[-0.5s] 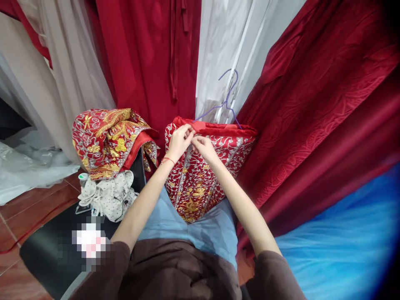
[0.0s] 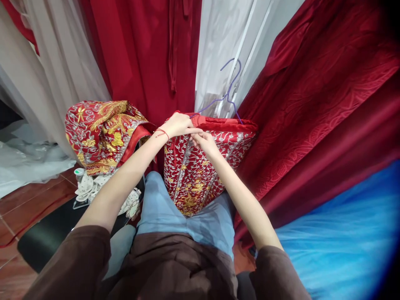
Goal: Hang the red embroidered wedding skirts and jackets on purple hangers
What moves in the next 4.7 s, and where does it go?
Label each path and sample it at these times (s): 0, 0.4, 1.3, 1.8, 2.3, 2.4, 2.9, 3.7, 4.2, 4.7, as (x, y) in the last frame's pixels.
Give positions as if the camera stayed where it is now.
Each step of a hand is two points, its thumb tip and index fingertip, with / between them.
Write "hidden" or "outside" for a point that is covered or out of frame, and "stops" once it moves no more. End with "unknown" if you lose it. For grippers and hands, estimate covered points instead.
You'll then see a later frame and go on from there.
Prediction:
red embroidered skirt: (202, 163) (204, 160) (204, 159) (204, 159) (203, 159) (203, 158) (202, 162) (209, 162) (207, 165) (210, 176)
left hand: (199, 128)/(189, 133) (196, 121)/(187, 131) (190, 147)/(181, 156) (191, 146)/(184, 153) (186, 147)/(179, 154) (181, 144)/(177, 150) (177, 120)/(175, 110) (173, 114)/(173, 118) (173, 121)/(174, 120) (185, 138)/(182, 139)
right hand: (190, 132)/(191, 140) (183, 144)/(183, 150) (183, 154)/(183, 161) (184, 154)/(184, 162) (184, 162)/(183, 171) (189, 158)/(188, 166) (226, 136)/(229, 126) (260, 140)/(262, 142) (263, 138)/(263, 139) (260, 160)/(264, 162)

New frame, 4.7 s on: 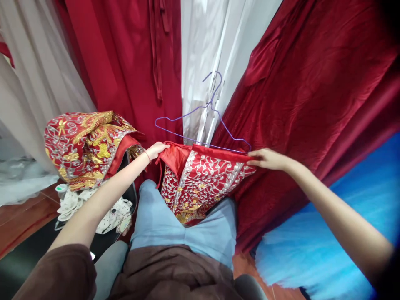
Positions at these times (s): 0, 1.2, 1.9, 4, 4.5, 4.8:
red embroidered skirt: (201, 180) (173, 202) (185, 173) (79, 141) (92, 147) (78, 147)
left hand: (174, 144)/(172, 145) (174, 206)/(173, 197) (197, 146)/(193, 132) unknown
right hand: (245, 161)/(249, 163) (174, 183)/(178, 187) (192, 121)/(195, 125) (113, 131)/(100, 120) (110, 148)/(96, 135) (103, 157)/(95, 138)

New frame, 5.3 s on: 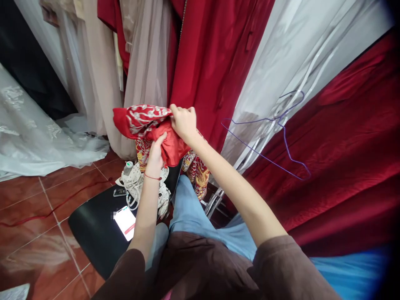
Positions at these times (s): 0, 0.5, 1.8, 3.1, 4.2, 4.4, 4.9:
red embroidered skirt: (168, 138) (225, 167) (237, 190) (251, 188) (257, 185) (254, 186) (241, 181)
left hand: (167, 133)/(168, 132) (210, 150)/(207, 155) (243, 152)/(238, 148) (246, 155)/(237, 155) (240, 207)/(246, 206) (246, 183)/(242, 181) (212, 133)/(211, 136)
right hand: (175, 116)/(172, 110) (252, 165)/(256, 168) (263, 221)/(261, 213) (316, 166)/(310, 165) (277, 151)/(277, 146) (277, 152)/(278, 147) (281, 154)/(281, 148)

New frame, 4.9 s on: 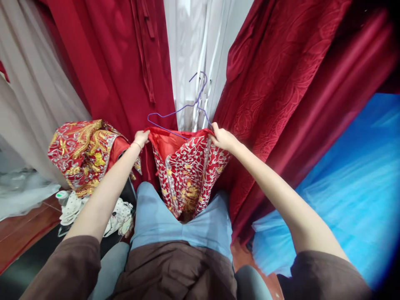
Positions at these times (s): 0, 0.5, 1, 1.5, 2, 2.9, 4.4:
left hand: (151, 132)/(151, 135) (151, 109)/(148, 111) (155, 107)/(155, 110) (158, 117)/(161, 122) (164, 130)/(163, 126) (170, 133)/(159, 122) (170, 155)/(166, 156)
right hand: (209, 136)/(210, 130) (216, 135)/(214, 127) (225, 132)/(223, 128) (212, 149)/(215, 147) (188, 132)/(187, 133) (164, 92)/(167, 95) (169, 118)/(174, 123)

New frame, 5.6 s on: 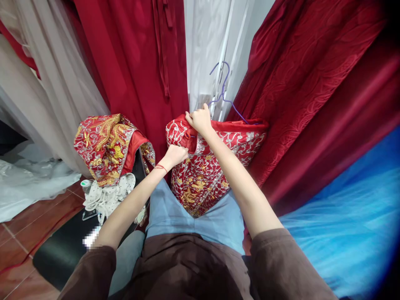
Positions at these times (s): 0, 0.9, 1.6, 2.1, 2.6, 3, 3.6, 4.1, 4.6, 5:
red embroidered skirt: (206, 165) (208, 161) (207, 159) (205, 159) (205, 161) (206, 161) (202, 162) (203, 159) (200, 155) (201, 159)
left hand: (187, 151)/(183, 153) (180, 165)/(180, 167) (181, 170)/(181, 170) (182, 170)/(181, 170) (188, 147)/(183, 149) (186, 147)/(184, 151) (176, 129)/(173, 130) (177, 114)/(173, 120) (161, 107)/(167, 114) (173, 120)/(172, 115)
right hand: (187, 111)/(189, 117) (184, 165)/(180, 164) (182, 163)/(181, 164) (187, 140)/(185, 141) (185, 141)/(186, 144) (189, 130)/(187, 131) (199, 137)/(195, 133) (256, 129)/(257, 133) (238, 106)/(237, 111) (209, 122)/(209, 119)

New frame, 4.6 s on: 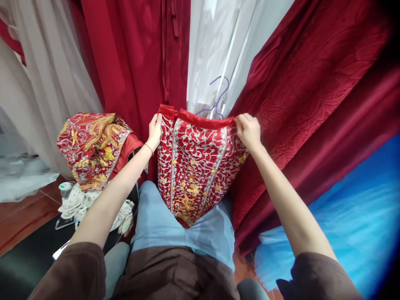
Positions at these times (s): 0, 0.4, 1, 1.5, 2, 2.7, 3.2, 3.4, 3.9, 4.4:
red embroidered skirt: (196, 163) (196, 168) (198, 167) (198, 168) (198, 167) (197, 168) (202, 169) (203, 171) (205, 172) (205, 168)
left hand: (160, 112)/(165, 119) (172, 126)/(170, 121) (170, 126)/(169, 123) (173, 130)/(170, 122) (178, 149)/(175, 145) (177, 145)/(177, 143) (194, 118)/(184, 123) (195, 122)/(188, 129) (197, 131)/(192, 131) (179, 173)/(183, 180)
right hand: (236, 119)/(234, 124) (207, 131)/(207, 129) (180, 139)/(182, 136) (184, 141)/(184, 139) (178, 142)/(176, 145) (178, 132)/(175, 134) (185, 180)/(181, 182) (193, 178)/(189, 179) (191, 178)/(187, 180) (192, 176)/(188, 174)

